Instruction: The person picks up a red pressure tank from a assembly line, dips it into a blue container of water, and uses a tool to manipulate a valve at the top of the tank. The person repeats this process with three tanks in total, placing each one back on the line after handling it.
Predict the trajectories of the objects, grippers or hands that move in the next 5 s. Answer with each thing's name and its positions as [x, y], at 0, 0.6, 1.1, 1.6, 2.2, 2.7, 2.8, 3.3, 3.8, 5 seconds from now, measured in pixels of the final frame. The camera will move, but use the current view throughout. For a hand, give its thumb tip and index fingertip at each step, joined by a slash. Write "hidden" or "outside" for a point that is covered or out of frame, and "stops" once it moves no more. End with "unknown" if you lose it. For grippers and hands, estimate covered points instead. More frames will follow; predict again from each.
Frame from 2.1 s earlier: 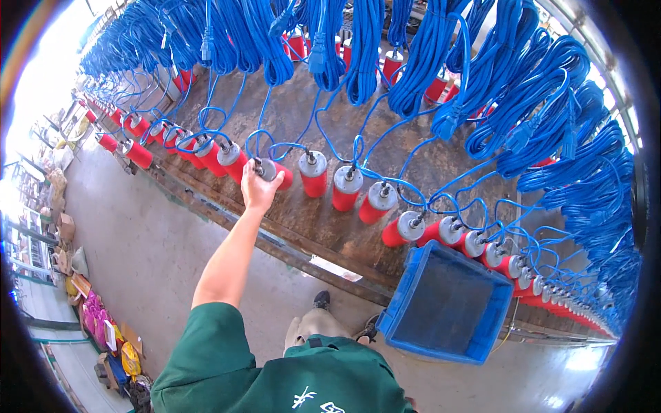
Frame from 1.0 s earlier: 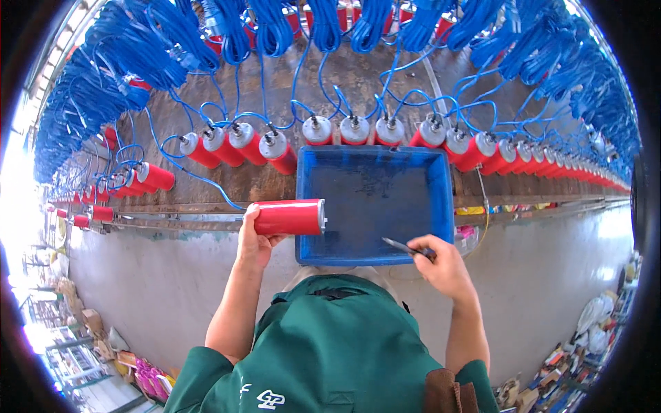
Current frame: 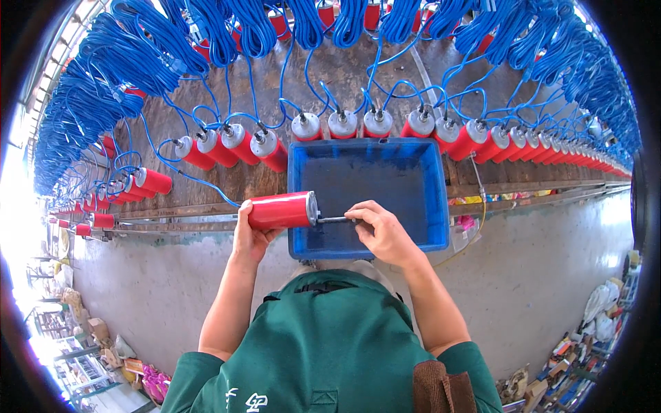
red pressure tank with blue cord: [281, 211] [283, 211] [290, 212] [294, 210] [297, 207] [298, 206] [300, 203] [300, 203] [299, 203] [276, 211]
metal T-handle valve tool: [340, 219] [346, 218] [351, 219] [353, 218] [353, 215] [358, 212] [359, 212] [357, 213] [358, 214] [337, 216]
left hand: [247, 200]/[267, 199] [249, 200]/[267, 200] [256, 202]/[270, 200] [261, 200]/[273, 200] [266, 197]/[272, 196] [267, 198]/[274, 198] [267, 195]/[275, 195] [267, 195]/[275, 196] [267, 194]/[275, 194] [243, 200]/[259, 198]
right hand: [358, 222]/[351, 214] [363, 211]/[366, 224] [369, 208]/[370, 226] [362, 212]/[359, 213] [365, 214]/[363, 203] [363, 214]/[370, 211] [367, 197]/[374, 218] [364, 201]/[361, 205] [363, 207]/[368, 222] [481, 194]/[484, 192]

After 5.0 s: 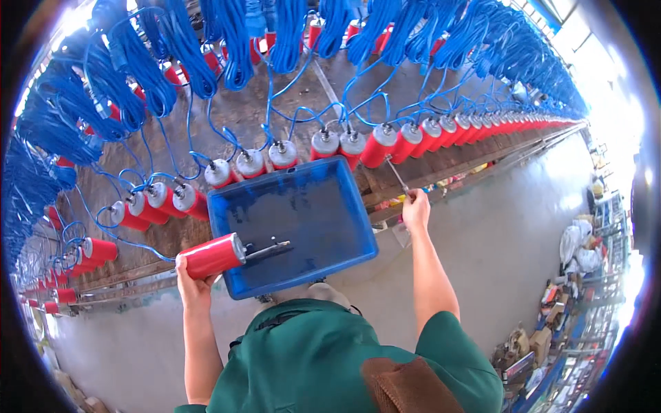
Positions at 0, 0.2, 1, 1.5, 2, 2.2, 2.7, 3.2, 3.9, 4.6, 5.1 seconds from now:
red pressure tank with blue cord: [212, 257] [212, 255] [217, 254] [217, 254] [218, 253] [215, 256] [208, 261] [289, 229] [269, 230] stops
metal T-handle valve tool: [268, 250] [267, 249] [272, 245] [272, 244] [272, 245] [269, 246] [253, 242] [336, 237] [315, 240] stops
metal air chuck on yellow hose: [400, 180] [395, 176] [360, 208] [305, 252] [304, 255] [300, 253] [428, 185] [443, 173] [394, 176] stops
left hand: [180, 254]/[195, 248] [176, 254]/[192, 248] [185, 253]/[200, 248] [186, 254]/[203, 248] [186, 252]/[205, 248] [187, 256]/[203, 251] [201, 265]/[180, 254] [267, 218]/[265, 219] [255, 238]/[256, 236] [272, 264]/[271, 250] [272, 272]/[273, 258]
right hand: [407, 195]/[410, 192] [398, 188]/[403, 181] [354, 206]/[352, 202] [299, 224]/[292, 229] [300, 224]/[292, 230] [295, 226]/[289, 231] [433, 182]/[419, 190] [445, 193]/[446, 193] [397, 198]/[399, 179] [381, 293]/[382, 288] [369, 305]/[367, 303]

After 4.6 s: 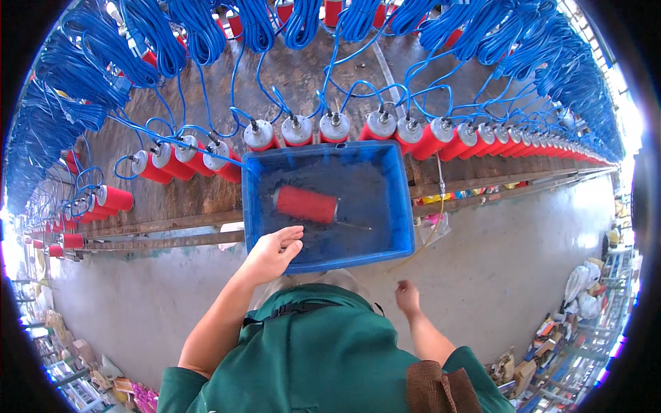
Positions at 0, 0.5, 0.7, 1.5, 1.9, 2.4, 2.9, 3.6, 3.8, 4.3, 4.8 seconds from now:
red pressure tank with blue cord: [306, 204] [306, 204] [306, 204] [306, 204] [306, 204] [306, 204] [306, 204] [308, 206] [308, 206] [297, 205] [265, 212]
metal T-handle valve tool: [353, 225] [353, 225] [353, 225] [353, 225] [353, 225] [353, 225] [353, 225] [353, 227] [351, 226] [333, 223] [306, 226]
left hand: [299, 243]/[300, 227] [298, 252]/[302, 236] [302, 254]/[304, 237] [300, 254]/[304, 236] [303, 255]/[306, 238] [296, 252]/[299, 234] [301, 241]/[305, 219] [313, 207]/[319, 194] [308, 208]/[319, 191] [282, 222]/[312, 188] [253, 230]/[281, 192]
right hand: [398, 287]/[399, 282] [383, 297]/[381, 295] [385, 290]/[382, 286] [391, 287]/[389, 285] [388, 293]/[386, 292] [388, 292]/[386, 291] [387, 294]/[386, 292] [391, 297]/[388, 294] [390, 301]/[388, 298] [432, 243]/[434, 235] [317, 227]/[319, 225]

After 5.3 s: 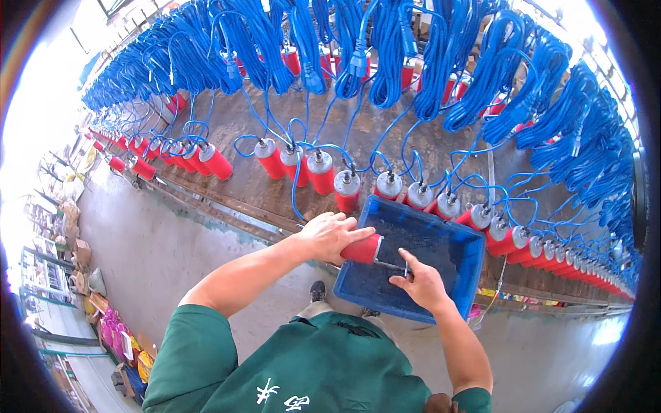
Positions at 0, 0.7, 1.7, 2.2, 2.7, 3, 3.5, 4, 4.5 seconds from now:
red pressure tank with blue cord: [353, 245] [354, 245] [356, 247] [357, 247] [356, 245] [357, 246] [357, 249] [353, 249] [323, 219]
metal T-handle valve tool: [393, 267] [396, 266] [381, 269] [380, 268] [381, 266] [377, 266] [387, 250] [387, 259] [402, 263]
right hand: [396, 277]/[401, 255] [414, 261]/[402, 260] [387, 273]/[390, 271] [383, 274]/[388, 269] [378, 271]/[386, 266] [381, 274]/[392, 276] [375, 253]/[377, 249] [370, 265]/[377, 249] [391, 262]/[392, 256]

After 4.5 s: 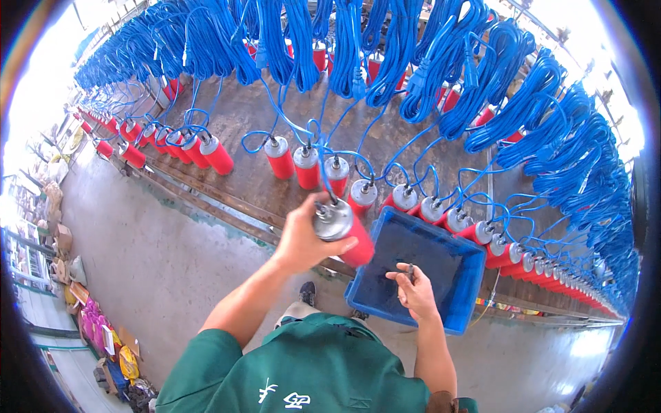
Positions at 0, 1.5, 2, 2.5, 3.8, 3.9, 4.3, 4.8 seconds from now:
red pressure tank with blue cord: [343, 231] [243, 164] stops
red pressure tank with blue cord: [279, 157] [279, 157] [279, 157] [279, 158] [353, 260] stops
metal T-handle valve tool: [409, 274] [421, 296] [429, 307] [420, 310] [402, 287] stops
left hand: [354, 241]/[333, 201] [252, 163]/[239, 144] [250, 174]/[234, 159] [294, 161]/[278, 149] [326, 238]/[334, 240] stops
right hand: [400, 273]/[399, 266] [421, 283]/[417, 281] [426, 306]/[428, 300] [414, 316]/[417, 304] [411, 298]/[412, 289] [409, 300]/[409, 291] [410, 301]/[408, 291] [417, 295]/[413, 291]

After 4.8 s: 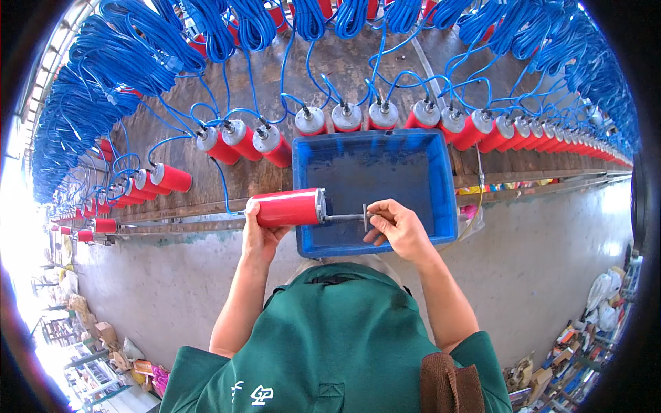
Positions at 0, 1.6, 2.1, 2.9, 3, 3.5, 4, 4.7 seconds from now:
red pressure tank with blue cord: [289, 208] [291, 207] [295, 205] [302, 200] [303, 199] [300, 201] [292, 204] [284, 204]
metal T-handle valve tool: [350, 217] [352, 216] [355, 212] [363, 211] [361, 210] [355, 209] [349, 210] [344, 210]
left hand: [253, 200]/[271, 198] [255, 196]/[269, 193] [263, 197]/[273, 192] [270, 195]/[278, 190] [271, 195]/[280, 192] [269, 195]/[279, 193] [256, 195]/[271, 192] [249, 198]/[265, 193]
right hand: [374, 216]/[369, 212] [367, 204]/[359, 202] [367, 204]/[365, 205] [372, 194]/[366, 199] [376, 194]/[369, 201] [369, 199]/[370, 196] [363, 198]/[362, 201] [399, 188]/[404, 173]

